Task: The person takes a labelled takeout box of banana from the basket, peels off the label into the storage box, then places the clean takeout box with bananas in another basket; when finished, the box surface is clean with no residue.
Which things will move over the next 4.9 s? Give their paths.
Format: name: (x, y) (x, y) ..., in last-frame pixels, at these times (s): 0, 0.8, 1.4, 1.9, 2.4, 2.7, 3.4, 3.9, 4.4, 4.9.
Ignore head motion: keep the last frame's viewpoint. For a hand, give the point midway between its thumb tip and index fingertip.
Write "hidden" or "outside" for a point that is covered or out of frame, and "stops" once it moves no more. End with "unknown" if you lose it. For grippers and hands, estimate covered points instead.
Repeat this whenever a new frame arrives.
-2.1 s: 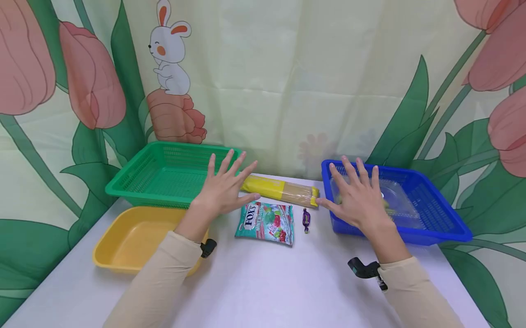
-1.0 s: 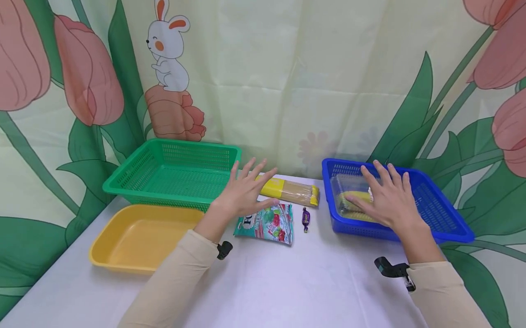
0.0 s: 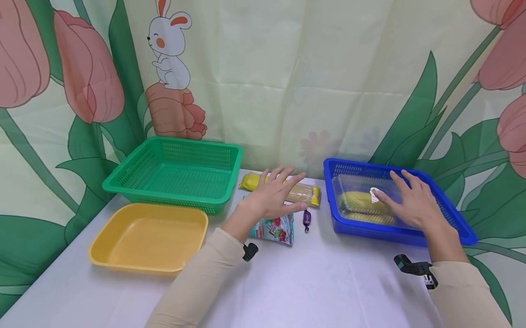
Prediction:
left hand: (309, 190) (327, 196) (341, 203) (348, 207) (346, 206) (345, 207) stops
right hand: (390, 183) (400, 179) unknown

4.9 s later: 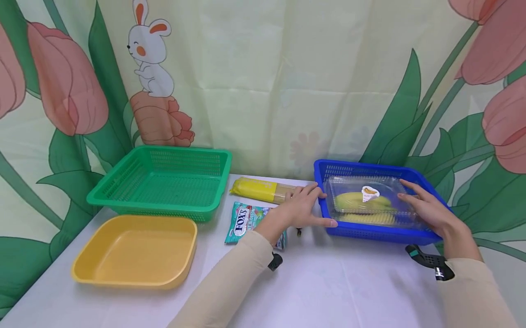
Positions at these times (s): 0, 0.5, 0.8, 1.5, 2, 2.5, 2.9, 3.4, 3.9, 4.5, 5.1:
clear plastic takeout box of bananas: (370, 201) (370, 198) (373, 191) (363, 179) (341, 180) (320, 186) (308, 192) (292, 203) (276, 219) (270, 252) (262, 277)
white sticker label with banana picture: (370, 192) (372, 190) (376, 182) (367, 169) (345, 170) (325, 174) (312, 181) (297, 192) (282, 206) (277, 240) (269, 264)
left hand: (335, 212) (333, 206) (331, 202) (313, 172) (289, 160) (281, 166) (269, 173) (253, 185) (238, 197) (229, 237) (221, 258)
right hand: (405, 186) (407, 182) (414, 175) (407, 159) (386, 160) (364, 165) (353, 172) (337, 188) (327, 209) (328, 251) (320, 270)

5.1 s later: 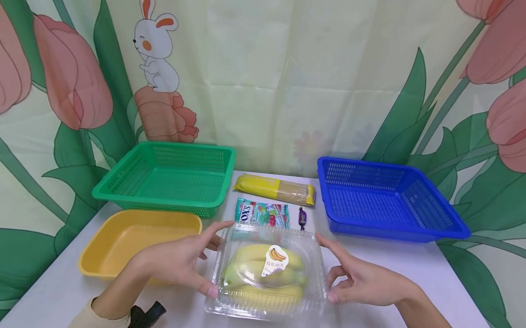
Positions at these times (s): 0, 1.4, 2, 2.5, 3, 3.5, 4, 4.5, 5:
left hand: (228, 253) (231, 259) (233, 257) (250, 253) (263, 266) (271, 272) (273, 273) (272, 272) (272, 268)
right hand: (326, 266) (317, 255) (300, 261) stops

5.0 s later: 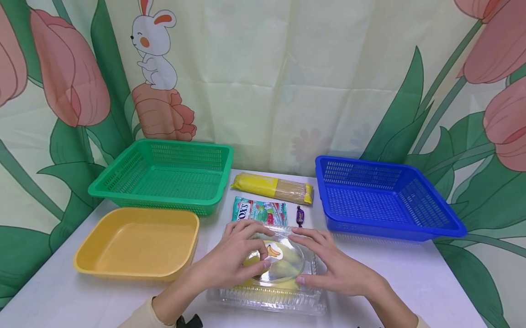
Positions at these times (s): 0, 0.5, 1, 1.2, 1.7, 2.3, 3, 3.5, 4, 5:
white sticker label with banana picture: (274, 251) (273, 251) (274, 250) (273, 250) (254, 225) (236, 215) (195, 210) (164, 212) (147, 216) (138, 230)
left hand: (269, 266) (269, 265) (269, 263) (269, 262) (248, 233) (229, 228) (192, 223) (161, 224) (142, 225) (135, 238)

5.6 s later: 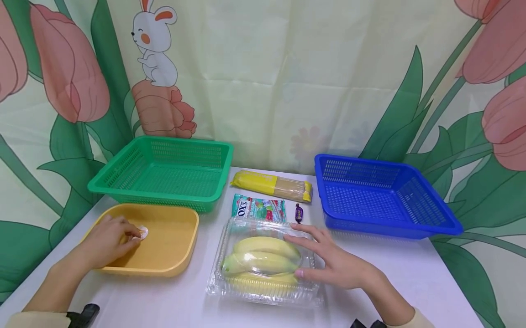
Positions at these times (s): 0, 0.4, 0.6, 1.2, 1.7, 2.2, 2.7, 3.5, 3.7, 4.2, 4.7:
left hand: (141, 243) (142, 245) (142, 245) (141, 242) (141, 240) (144, 244) (143, 243) (185, 222) (198, 225) (224, 237) (230, 241)

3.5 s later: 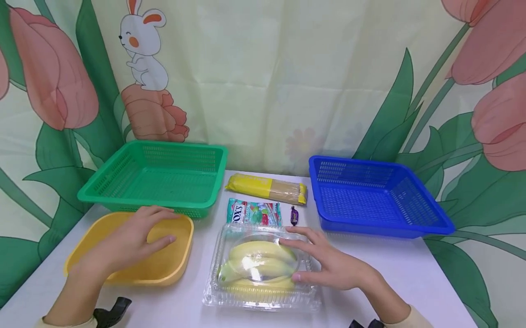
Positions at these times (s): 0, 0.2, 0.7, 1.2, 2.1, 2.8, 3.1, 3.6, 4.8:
clear plastic takeout box of bananas: (261, 268) (261, 268) (261, 268) (261, 268) (262, 266) (263, 269) (264, 268) (262, 252) (222, 200)
left hand: (179, 229) (193, 232) (220, 244) (226, 249) (232, 262) (235, 266) (235, 267) (228, 251) (191, 203)
right hand: (291, 260) (291, 260) (295, 252) (299, 252) (304, 261) (309, 273) (310, 273) (308, 260) (266, 205)

